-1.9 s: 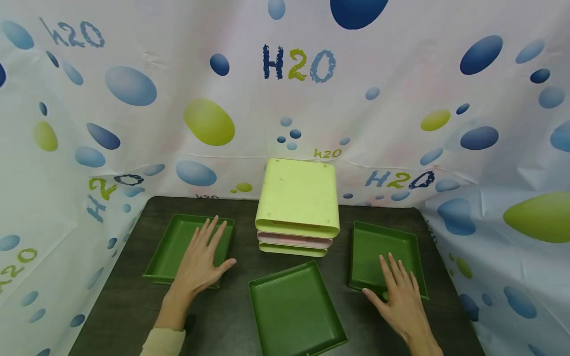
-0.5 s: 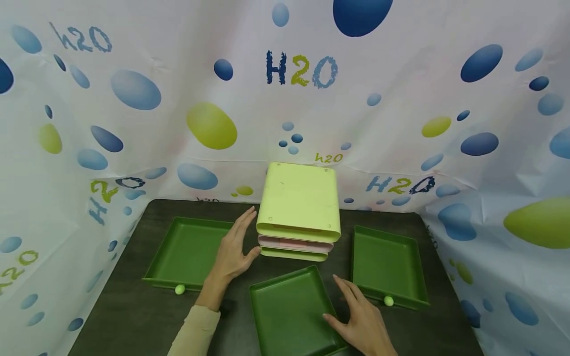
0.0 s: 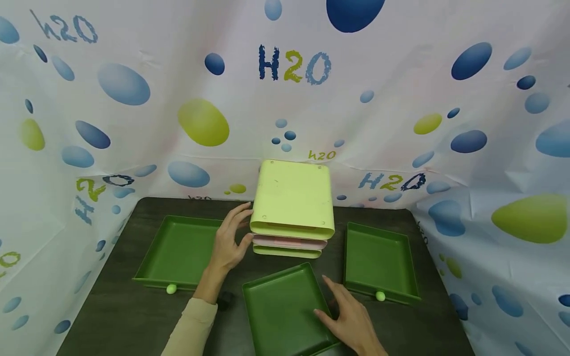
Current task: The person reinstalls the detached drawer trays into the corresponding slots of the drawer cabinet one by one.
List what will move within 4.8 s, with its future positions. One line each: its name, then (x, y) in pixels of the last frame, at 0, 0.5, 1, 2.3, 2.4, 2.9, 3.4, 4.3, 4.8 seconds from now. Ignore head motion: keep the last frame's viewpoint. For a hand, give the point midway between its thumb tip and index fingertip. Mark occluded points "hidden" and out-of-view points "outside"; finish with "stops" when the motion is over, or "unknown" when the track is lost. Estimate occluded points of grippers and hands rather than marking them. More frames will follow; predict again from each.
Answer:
green drawer tray with round knob: (289, 311) (288, 311) (289, 312) (289, 308) (289, 305) (288, 302) (289, 295) (290, 282) (289, 281)
left hand: (253, 223) (254, 216) (256, 211) stops
right hand: (319, 295) (319, 298) (319, 298) (325, 302) (325, 301) (326, 298) (328, 292) (327, 282) (327, 280)

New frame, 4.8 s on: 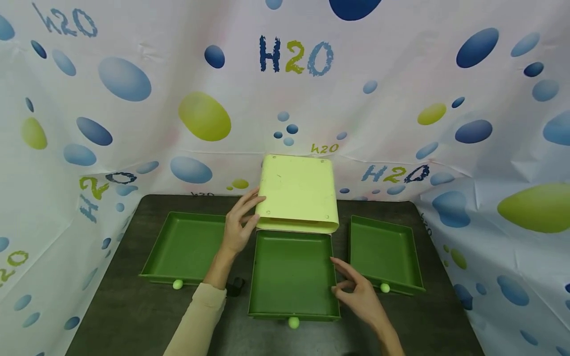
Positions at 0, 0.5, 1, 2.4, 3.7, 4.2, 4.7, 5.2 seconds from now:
green drawer tray with round knob: (294, 275) (291, 269) (291, 268) (289, 264) (291, 256) (293, 254) stops
right hand: (332, 274) (330, 267) stops

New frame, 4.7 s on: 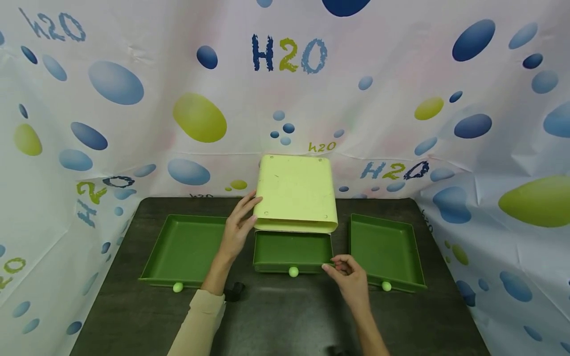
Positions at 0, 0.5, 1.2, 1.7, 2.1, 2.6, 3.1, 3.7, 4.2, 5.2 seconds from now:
green drawer tray with round knob: (293, 251) (293, 250) (291, 246) (291, 243) (292, 240) stops
right hand: (327, 264) (326, 262) (325, 252) (326, 245) (328, 236) (327, 233) (326, 232) (326, 233) (335, 232) (352, 232)

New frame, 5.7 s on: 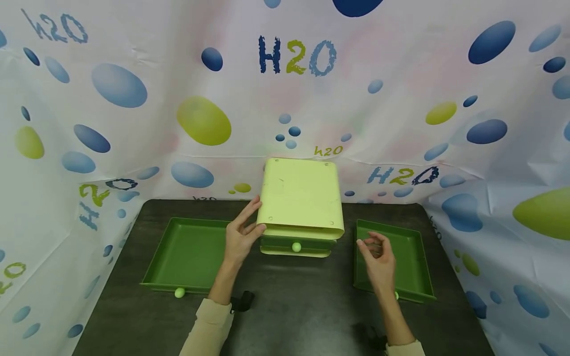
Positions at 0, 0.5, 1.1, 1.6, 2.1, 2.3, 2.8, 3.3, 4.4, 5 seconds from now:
right hand: (365, 237) (374, 240) (386, 244) (398, 247) (409, 253) (413, 255) (422, 258) (425, 263) (422, 269) (425, 271)

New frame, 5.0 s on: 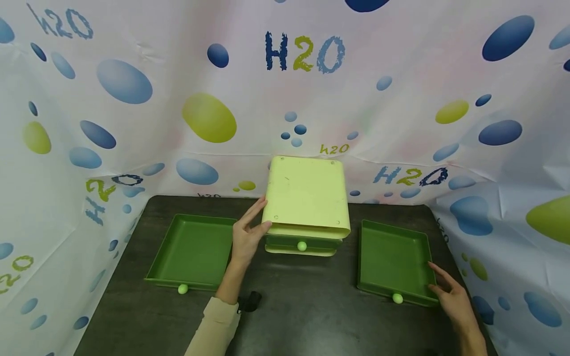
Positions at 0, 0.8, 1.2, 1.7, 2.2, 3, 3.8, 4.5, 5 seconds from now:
green drawer tray with round knob: (396, 261) (396, 261) (397, 260) (394, 259) (395, 264) (388, 279) (383, 291) (372, 302) (368, 301)
right hand: (432, 274) (429, 274) (432, 276) (429, 277) (429, 281) (424, 296) (421, 309) (411, 318) (405, 317)

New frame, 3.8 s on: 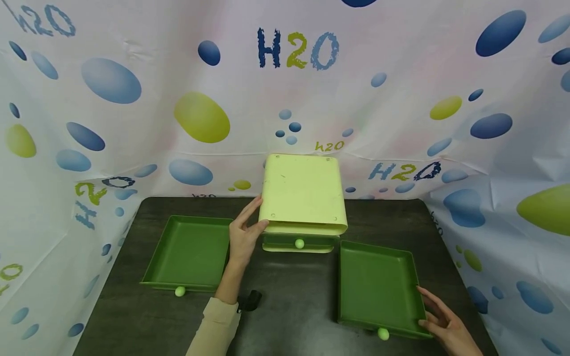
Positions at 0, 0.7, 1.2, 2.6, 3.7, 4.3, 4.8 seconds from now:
green drawer tray with round knob: (380, 287) (370, 297) (365, 297) (326, 294) (311, 290) (300, 289) (300, 287)
right hand: (417, 303) (407, 312) (402, 311) (363, 302) (345, 302) (336, 302) (336, 300)

